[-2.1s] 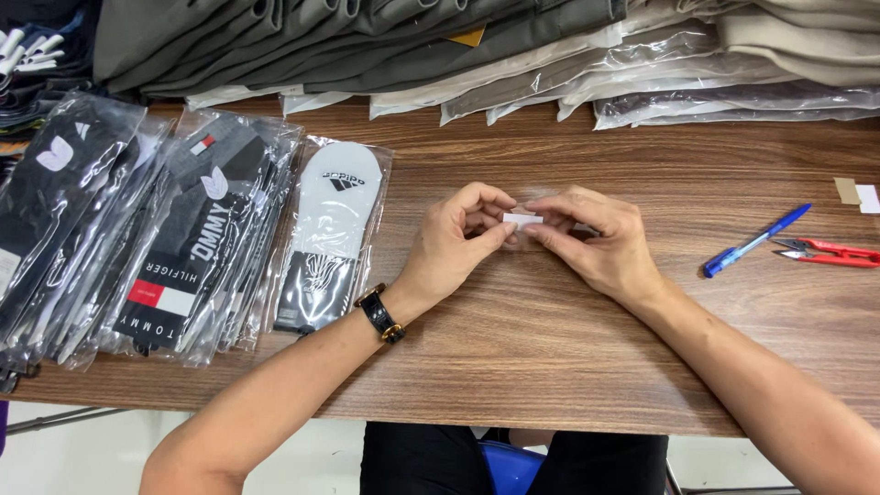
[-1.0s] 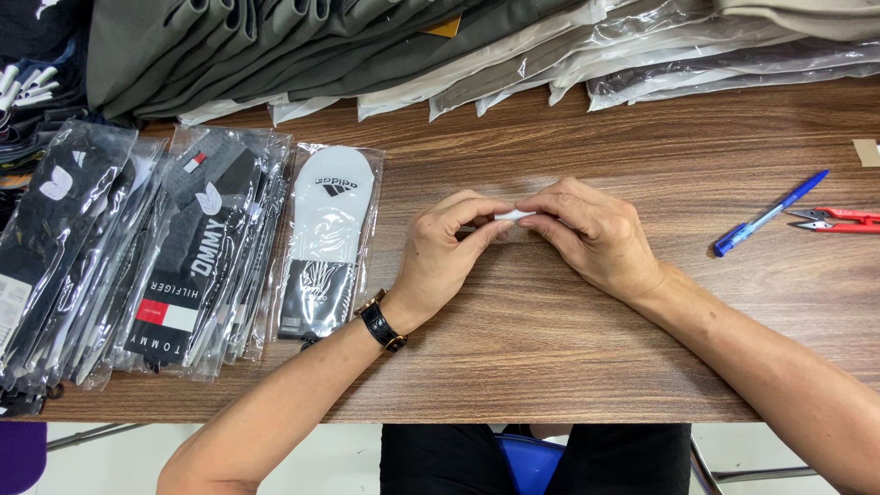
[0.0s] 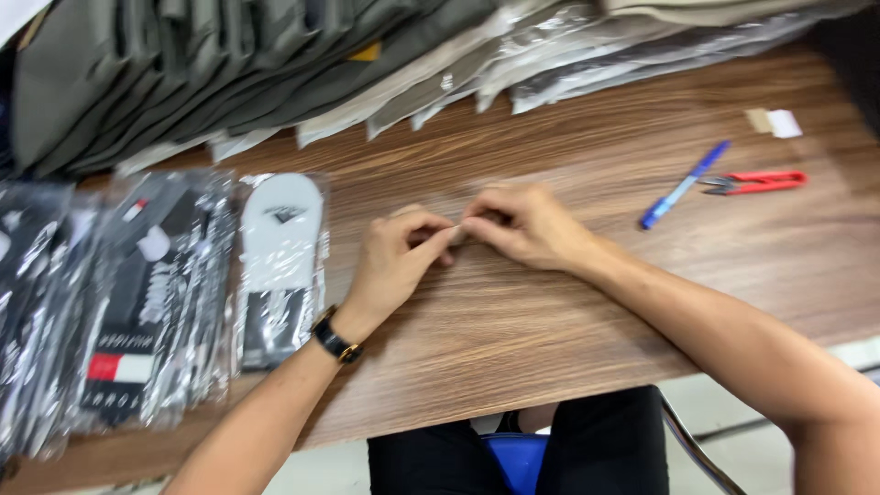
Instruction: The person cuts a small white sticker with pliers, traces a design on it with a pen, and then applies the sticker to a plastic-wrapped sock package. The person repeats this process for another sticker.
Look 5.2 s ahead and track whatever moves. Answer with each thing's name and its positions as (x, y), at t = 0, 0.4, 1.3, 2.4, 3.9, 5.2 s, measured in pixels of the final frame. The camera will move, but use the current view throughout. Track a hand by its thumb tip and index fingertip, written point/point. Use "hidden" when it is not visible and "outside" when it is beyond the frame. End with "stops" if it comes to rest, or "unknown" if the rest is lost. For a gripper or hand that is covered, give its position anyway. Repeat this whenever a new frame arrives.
small white sticker: (457, 228) (481, 230) (455, 234) (442, 203) (443, 205) (427, 203)
red-handled snips: (756, 183) (756, 183) (640, 201) (463, 204) (461, 204) (470, 193)
left hand: (455, 234)/(458, 233) (467, 246)/(471, 234) (451, 233)/(457, 220) (436, 210)/(430, 184) (440, 211)/(446, 203) (424, 203)/(420, 197)
right hand: (471, 227)/(469, 220) (547, 221)/(541, 195) (645, 225)/(623, 201) (471, 207)/(467, 230) (470, 207)/(468, 229) (479, 199)/(469, 218)

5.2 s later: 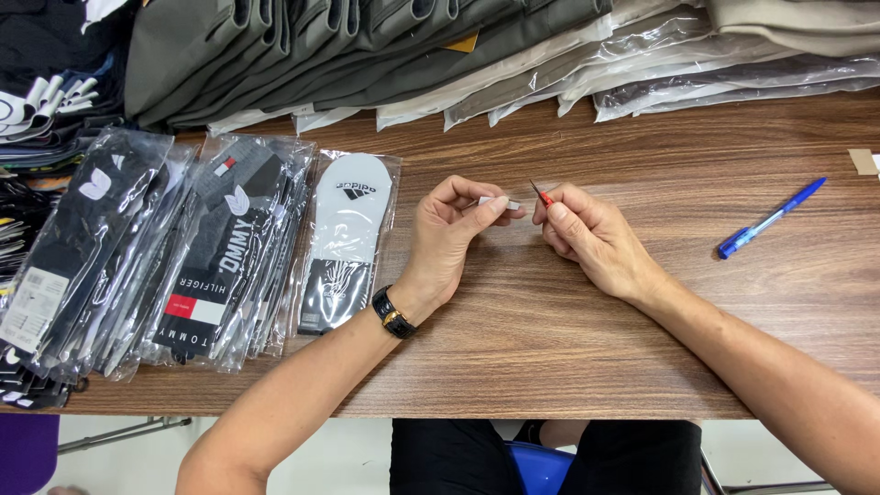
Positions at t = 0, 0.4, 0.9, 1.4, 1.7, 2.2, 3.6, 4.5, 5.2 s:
red-handled snips: (545, 199) (535, 206) stops
right hand: (553, 207)/(538, 224) (542, 216)/(527, 230) (536, 219)/(522, 231) (543, 213)/(534, 237) (543, 214)/(532, 234) (543, 213)/(532, 234) (536, 218)/(529, 238) stops

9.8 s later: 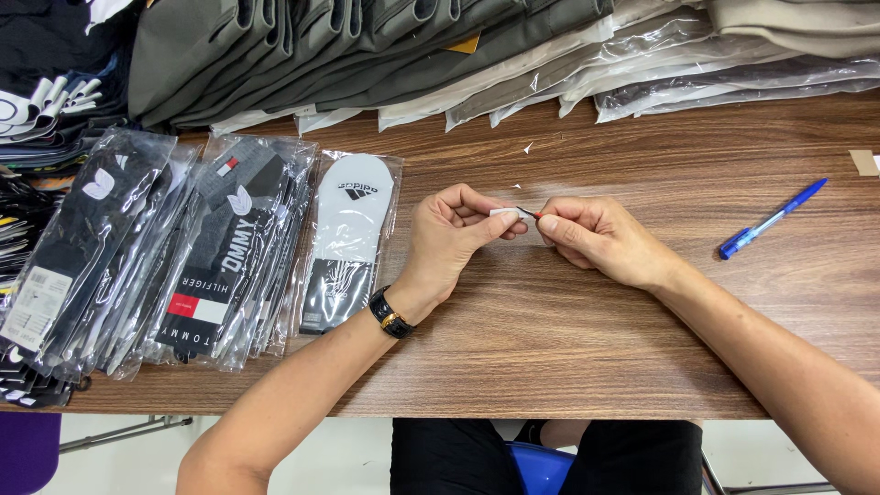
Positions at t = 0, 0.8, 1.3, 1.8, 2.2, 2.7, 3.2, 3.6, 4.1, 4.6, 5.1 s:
small white sticker: (506, 212) (508, 211) (511, 214) (513, 216) (513, 217) (475, 168) (463, 142) (473, 210) (483, 278) (506, 246) (531, 211)
red-handled snips: (535, 216) (537, 215) (539, 217) (536, 219) (536, 220) (573, 144) (495, 383) (574, 205) (509, 280) (545, 222) (577, 193)
left hand: (506, 216)/(502, 209) (505, 215)/(506, 206) (509, 218)/(508, 209) (511, 220)/(506, 198) (507, 217)/(485, 182) (471, 172)/(474, 153) (450, 142)/(458, 137) (494, 182)/(503, 178) (481, 174)/(490, 170) (485, 174)/(493, 171) (522, 216)/(526, 187)
right hand: (545, 221)/(550, 248) (546, 221)/(552, 248) (547, 222)/(555, 251) (546, 226)/(553, 253) (548, 225)/(555, 254) (585, 157)/(583, 169) (505, 373)/(493, 395) (530, 226)/(538, 194) (513, 284)/(482, 264) (521, 226)/(523, 218) (544, 200)/(540, 206)

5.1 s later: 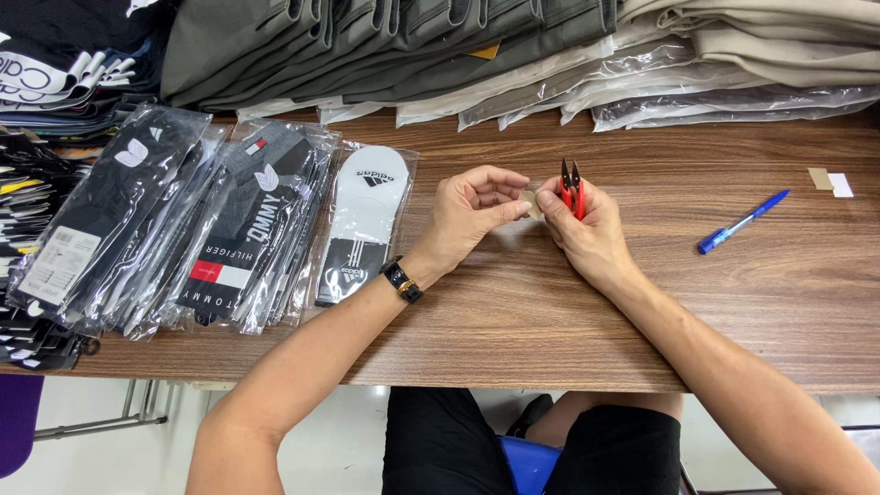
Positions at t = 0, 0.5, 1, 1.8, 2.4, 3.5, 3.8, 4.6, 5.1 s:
small white sticker: (531, 203) (530, 207) (527, 199) (511, 198) (506, 190) (510, 191) stops
red-handled snips: (572, 190) (570, 192) (578, 188) (571, 191) (541, 209) (534, 203) stops
left hand: (523, 207)/(527, 181) (524, 208)/(527, 195) (515, 203)/(524, 179) (514, 205)/(519, 194) (505, 190)/(504, 183) (505, 191)/(505, 186) stops
right hand: (542, 194)/(538, 200) (544, 196)/(534, 193) (534, 203)/(537, 185) (530, 208)/(532, 181) (549, 193)/(522, 213) (545, 194)/(528, 218) stops

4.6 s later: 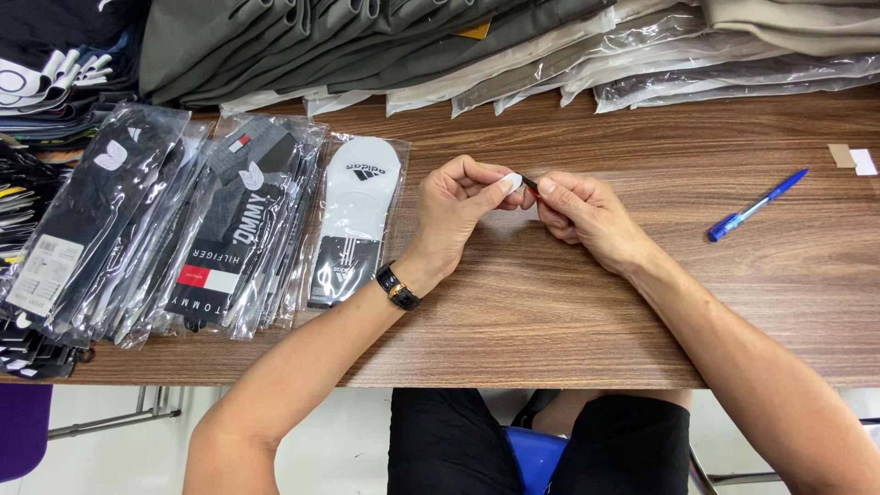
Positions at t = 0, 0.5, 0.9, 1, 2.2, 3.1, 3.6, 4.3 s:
small white sticker: (510, 182) (511, 182) (509, 177) (508, 177) (513, 181) (533, 198) (533, 200) (487, 157)
red-handled snips: (536, 190) (537, 189) (538, 193) (538, 193) (545, 180) (570, 173) (572, 174) (518, 179)
left hand: (505, 182)/(504, 177) (506, 182)/(505, 177) (504, 178)/(504, 175) (504, 178)/(502, 175) (510, 182)/(506, 181) (522, 197)/(536, 197) (524, 202)/(529, 187) (483, 158)/(486, 150)
right hand: (549, 182)/(535, 210) (547, 181)/(531, 209) (547, 177)/(529, 206) (548, 177)/(525, 205) (559, 172)/(536, 196) (542, 181)/(537, 183) (538, 189)/(536, 170) (524, 158)/(504, 181)

